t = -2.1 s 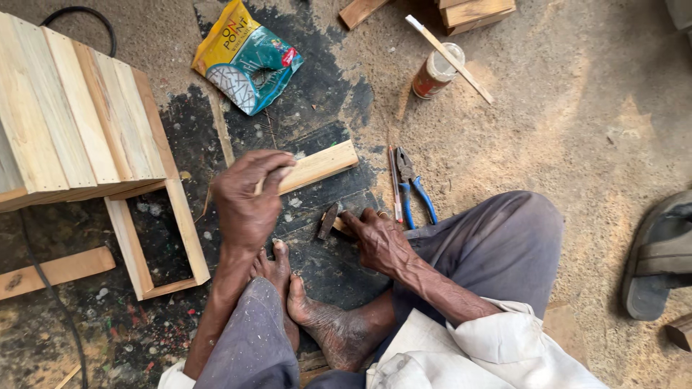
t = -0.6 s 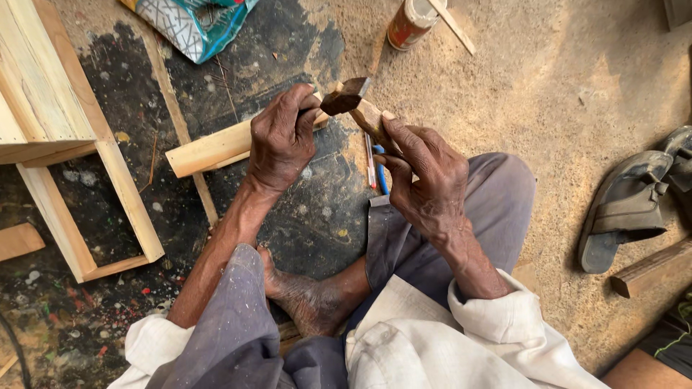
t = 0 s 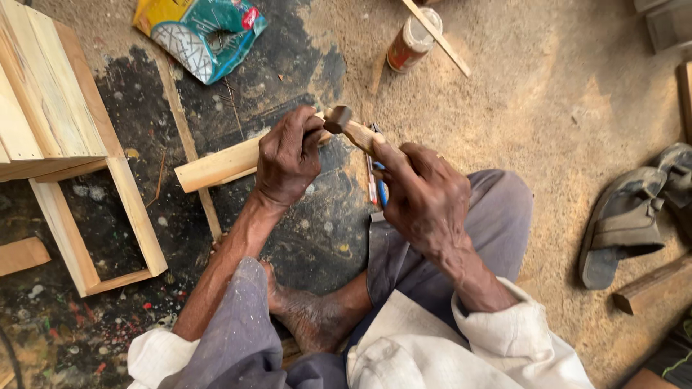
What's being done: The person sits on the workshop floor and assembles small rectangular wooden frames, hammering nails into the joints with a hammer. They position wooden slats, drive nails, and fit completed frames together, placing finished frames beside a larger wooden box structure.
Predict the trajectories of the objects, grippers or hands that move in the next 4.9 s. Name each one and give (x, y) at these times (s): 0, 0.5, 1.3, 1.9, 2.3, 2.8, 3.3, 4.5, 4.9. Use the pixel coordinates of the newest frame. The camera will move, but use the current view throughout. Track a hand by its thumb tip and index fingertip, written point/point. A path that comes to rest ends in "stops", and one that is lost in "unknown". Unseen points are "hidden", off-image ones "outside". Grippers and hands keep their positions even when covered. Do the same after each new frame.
hammer with wooden handle: (359, 134) (368, 130) (352, 140) (360, 136) (356, 138) (372, 138) (367, 136) (352, 134) (358, 138)
left hand: (320, 127)/(313, 107) (333, 143)/(321, 107) (321, 134)/(312, 113) (315, 135)/(310, 114) (319, 134)/(314, 114) stops
right hand: (381, 168)/(375, 143) (398, 167)/(393, 141) (373, 175)/(369, 144) (384, 169)/(380, 147) (376, 166)/(375, 142) (389, 161)/(389, 144) (378, 167)/(381, 141) (377, 170)/(364, 139) (374, 164)/(370, 143)

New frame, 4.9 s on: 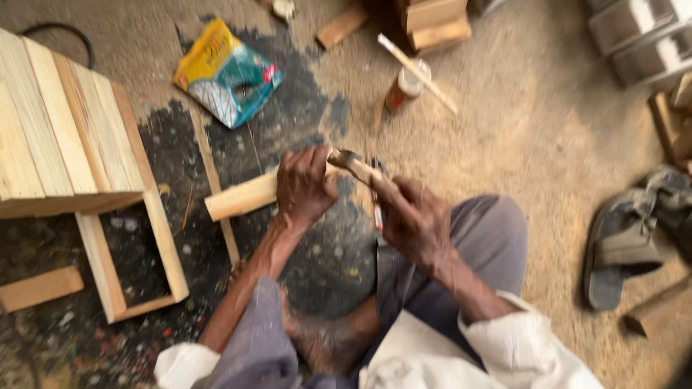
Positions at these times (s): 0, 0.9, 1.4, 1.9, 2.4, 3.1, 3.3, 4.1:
small rectangular wooden frame: (269, 189) (270, 188) (238, 176) (275, 186) (262, 186) (262, 186) (262, 186) (251, 191)
hammer with wooden handle: (362, 172) (339, 230) (328, 233) (330, 232) (333, 234) (334, 232) (331, 231) (359, 200)
left hand: (329, 168)/(326, 151) (269, 220)/(265, 221) (198, 192)/(198, 182) (283, 183)/(284, 170) (211, 151)/(223, 142) (220, 133)/(232, 133) (199, 129)/(219, 123) (306, 145)/(304, 138)
right hand: (378, 194)/(374, 176) (353, 251)/(350, 224) (349, 251)/(343, 231) (345, 250)/(341, 228) (344, 251)/(343, 227) (348, 250)/(343, 227) (344, 249)/(341, 226) (364, 219)/(370, 185)

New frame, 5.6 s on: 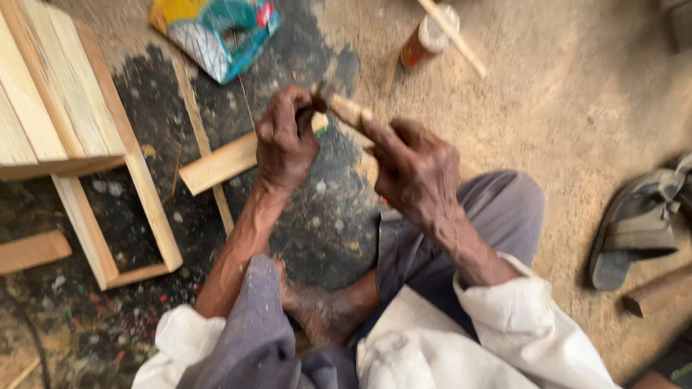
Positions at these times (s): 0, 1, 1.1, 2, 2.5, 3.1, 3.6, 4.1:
left hand: (314, 103)/(305, 96) (330, 126)/(311, 107) (328, 127)/(309, 110) (318, 129)/(301, 119) (318, 122)/(303, 106) stops

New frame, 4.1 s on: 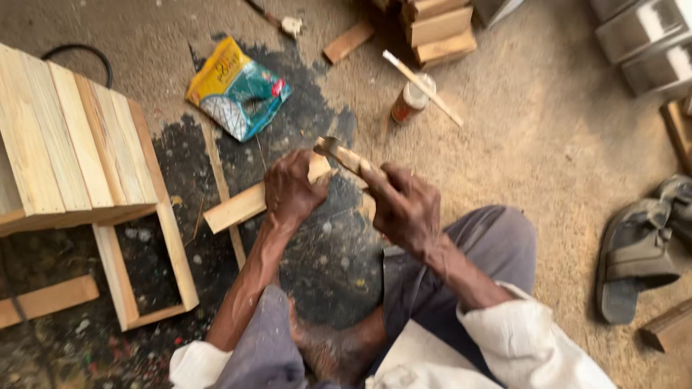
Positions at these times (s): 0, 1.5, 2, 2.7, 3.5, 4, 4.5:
small rectangular wooden frame: (261, 198) (261, 198) (267, 195) (281, 204) (284, 200) (284, 205) (314, 208)
hammer with wooden handle: (348, 160) (376, 206) (346, 234) (376, 187) (385, 173) (392, 180) (331, 206)
left hand: (326, 172)/(313, 159) (323, 184)/(308, 146) (294, 213)/(279, 182) (325, 213)/(289, 169) (249, 196)/(215, 186) (245, 191)/(222, 170) (315, 217)/(288, 189)
right hand: (365, 187)/(361, 169) (385, 237)/(390, 208) (355, 255)/(359, 224) (385, 213)/(392, 178) (401, 198)/(400, 173) (400, 212)/(410, 184) (363, 234)/(351, 214)

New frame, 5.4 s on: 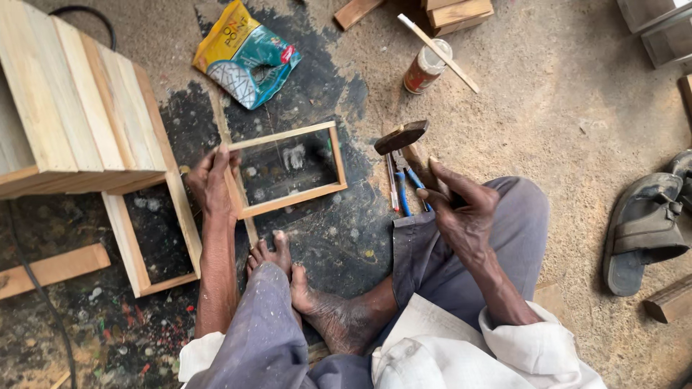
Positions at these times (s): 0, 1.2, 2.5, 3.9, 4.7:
hammer with wooden handle: (416, 158) (358, 128) (378, 188) (348, 144) (390, 165)
left hand: (224, 140)/(230, 140) (312, 173)/(297, 138) (311, 173)/(291, 143) (311, 167)/(293, 137) (244, 177)/(206, 161)
right hand: (424, 190)/(434, 163) (373, 150)/(368, 129) (392, 220)/(388, 197) (375, 173)/(354, 145) (383, 182)/(391, 151)

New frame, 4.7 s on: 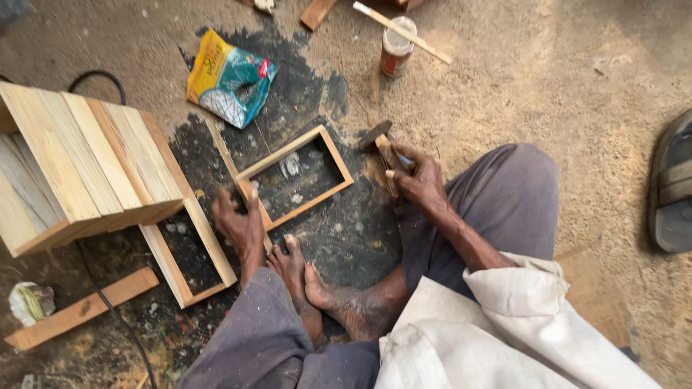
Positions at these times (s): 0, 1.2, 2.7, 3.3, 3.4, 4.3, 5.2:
small rectangular wooden frame: (294, 178) (288, 190) (309, 201) (289, 189) stops
hammer with wooden handle: (386, 151) (386, 148) (386, 148) (386, 148) (386, 148) (391, 131) (360, 163)
left hand: (255, 188)/(221, 180) (258, 209)/(243, 199) (245, 206)/(263, 207) (265, 217)/(249, 202) (265, 216)/(249, 202) (319, 197)/(302, 184) (317, 188)/(305, 175)
right hand: (385, 169)/(389, 136) (351, 176)/(331, 149) (354, 155)/(347, 159) (358, 177)/(341, 135) (361, 176)/(336, 150) (411, 150)/(403, 124) (388, 178)/(374, 161)

